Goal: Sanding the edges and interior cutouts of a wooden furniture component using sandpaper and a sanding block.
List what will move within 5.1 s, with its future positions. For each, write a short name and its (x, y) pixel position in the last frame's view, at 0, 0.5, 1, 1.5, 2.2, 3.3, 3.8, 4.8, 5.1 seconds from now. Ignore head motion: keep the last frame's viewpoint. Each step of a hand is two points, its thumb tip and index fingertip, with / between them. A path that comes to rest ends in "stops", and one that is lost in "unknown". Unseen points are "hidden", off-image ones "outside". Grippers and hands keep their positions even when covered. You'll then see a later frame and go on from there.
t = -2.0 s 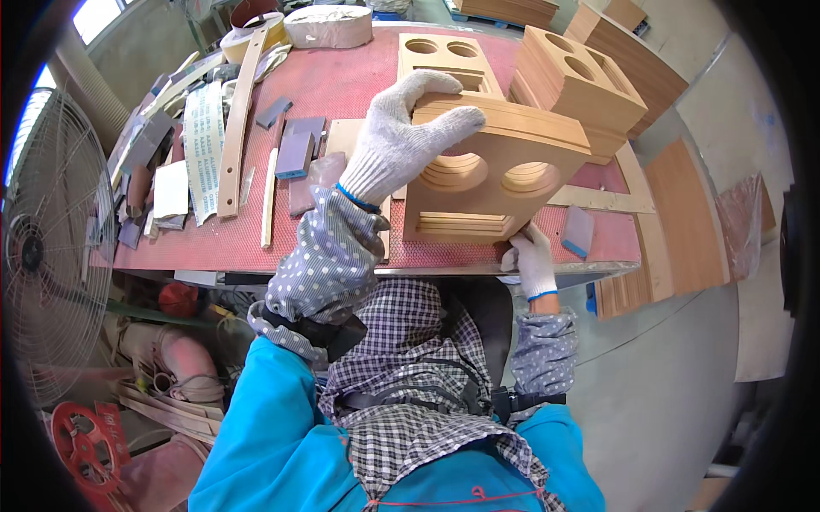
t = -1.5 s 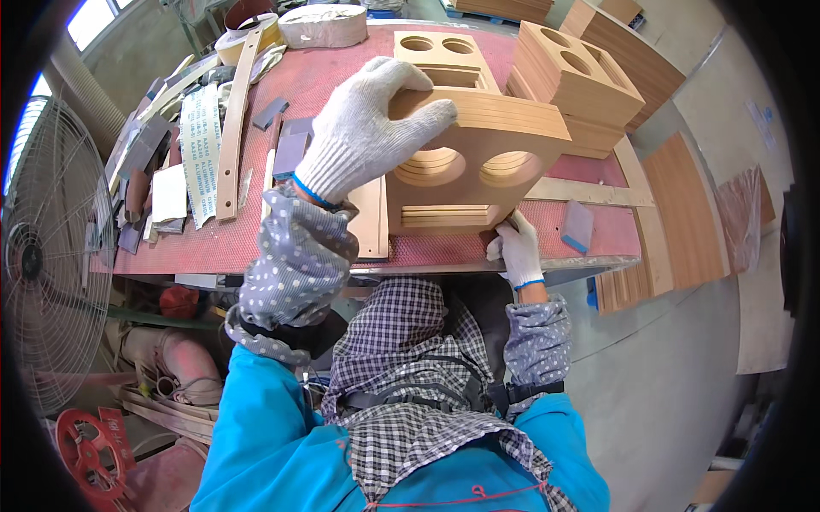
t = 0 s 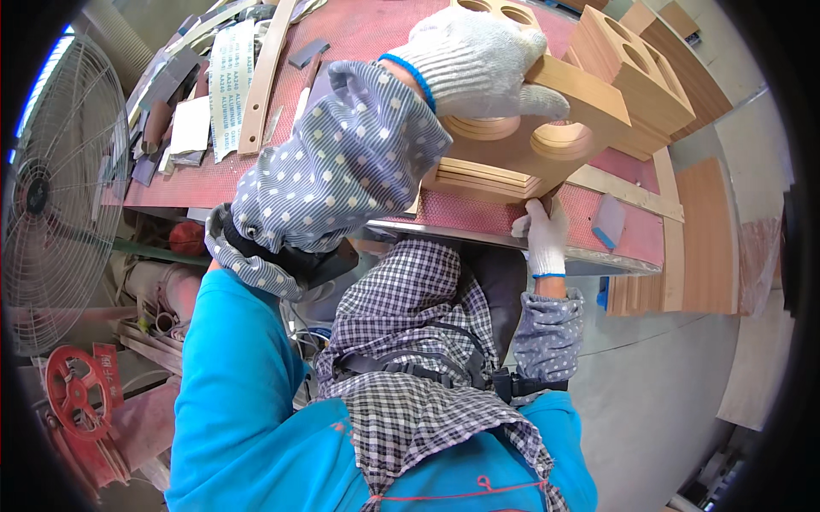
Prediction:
stack of wooden panels with round holes and a slot: (523, 134) (505, 140) (520, 136) (529, 130) (520, 123) stops
curled piece of sandpaper: (548, 202) (535, 201) (560, 208) (545, 155) (544, 132) (553, 141) (539, 124) (542, 130) (542, 144)
left hand: (555, 114)/(521, 57) (518, 120)/(504, 60) (534, 118)/(509, 64) (539, 103)/(513, 60) (546, 98)/(515, 51) (545, 93)/(517, 47) stops
right hand: (533, 202)/(528, 193) (523, 193)/(519, 197) (561, 259)/(582, 216) (541, 191)/(560, 151) (537, 156)/(521, 143) (536, 151)/(516, 145) (527, 156)/(527, 153) (539, 168)/(538, 157) (544, 171)/(543, 161)

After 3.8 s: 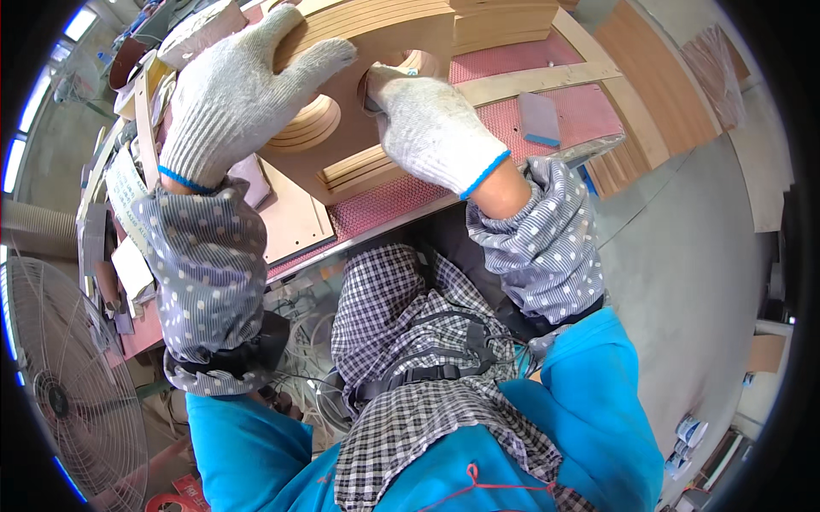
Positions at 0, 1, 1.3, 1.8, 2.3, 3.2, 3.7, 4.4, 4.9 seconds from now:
stack of wooden panels with round holes and a slot: (348, 97) (354, 97) (352, 95) (355, 95) (350, 96) (359, 95) (374, 85) (381, 74) (377, 75)
curled piece of sandpaper: (383, 79) (388, 84) (398, 98) (388, 67) (387, 94) (398, 45) (402, 52) (409, 51) (408, 57)
left hand: (341, 50)/(300, 30) (344, 47)/(301, 28) (347, 47)/(304, 29) (351, 50)/(306, 31) (339, 47)/(301, 33) (363, 32)/(311, 16) (328, 199)/(296, 129) (350, 178)/(318, 134) (325, 159)/(292, 119)
right hand: (390, 121)/(392, 116) (409, 124)/(404, 113) (416, 125)/(412, 113) (407, 106)/(399, 94) (398, 115)/(395, 107) (392, 82)/(390, 77) (396, 91)/(397, 83) stops

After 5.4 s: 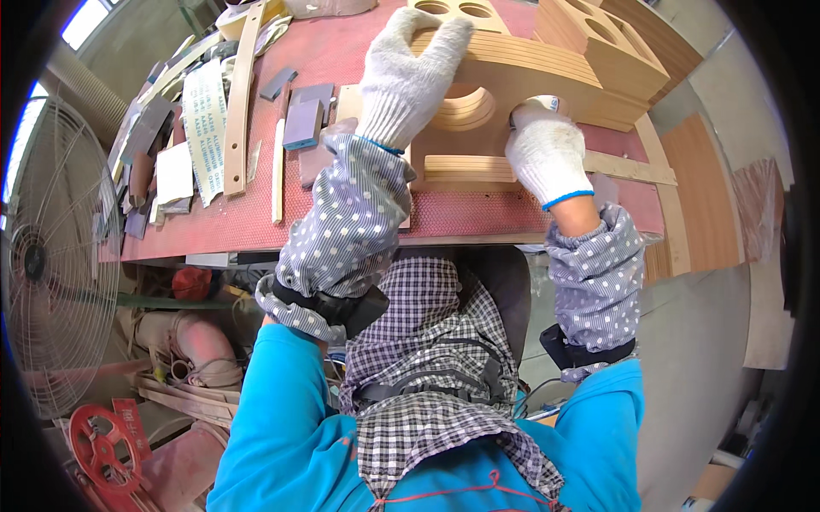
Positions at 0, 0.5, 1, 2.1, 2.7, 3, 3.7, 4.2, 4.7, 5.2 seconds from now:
curled piece of sandpaper: (536, 105) (537, 104) (529, 128) (526, 129) (526, 131) (522, 123) (523, 122) (449, 125) (458, 118) (435, 108)
left hand: (461, 27)/(446, 33) (438, 29)/(449, 29) (427, 27)/(442, 26) (425, 27)/(443, 27) (423, 34)/(441, 30) (420, 34)/(438, 31) (431, 31)/(441, 30) (455, 37)/(440, 26) (507, 60)/(484, 34) (516, 39)/(486, 35)
right hand: (518, 131)/(520, 126) (518, 128)/(518, 119) (517, 141)/(498, 140) (518, 164)/(513, 162) (529, 162)/(525, 159) (522, 148)/(513, 136) (515, 140)/(501, 131) (467, 162)/(472, 107) (452, 151)/(456, 104) (417, 128)/(427, 104)

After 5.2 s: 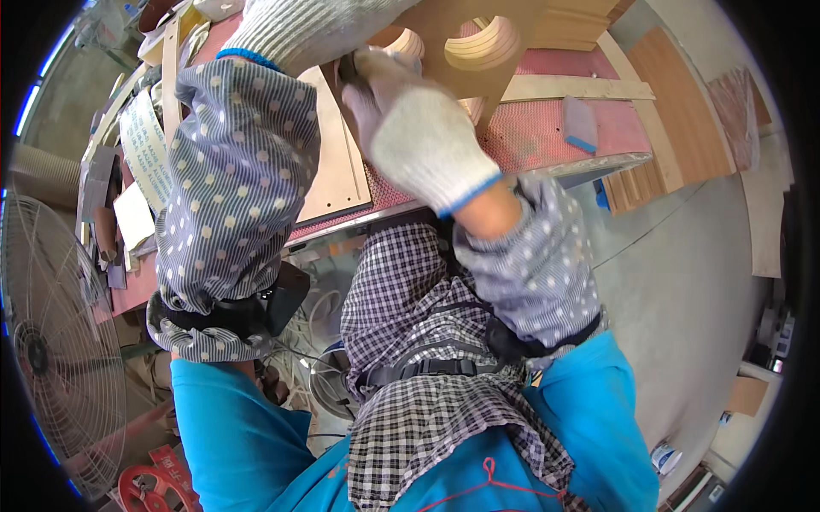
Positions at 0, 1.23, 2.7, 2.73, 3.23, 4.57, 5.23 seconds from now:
stack of wooden panels with round holes and a slot: (433, 49) (453, 54) (460, 37) (461, 33) (461, 49) (450, 48) (453, 44)
curled piece of sandpaper: (372, 67) (392, 65) (366, 74) (368, 74) (385, 71) (369, 67) (383, 48)
right hand: (355, 93)/(363, 65) (340, 92)/(328, 84) (376, 85)/(379, 72) (372, 87)/(374, 72) (368, 95)/(373, 89) (369, 93)/(356, 86) (361, 93)/(359, 78)

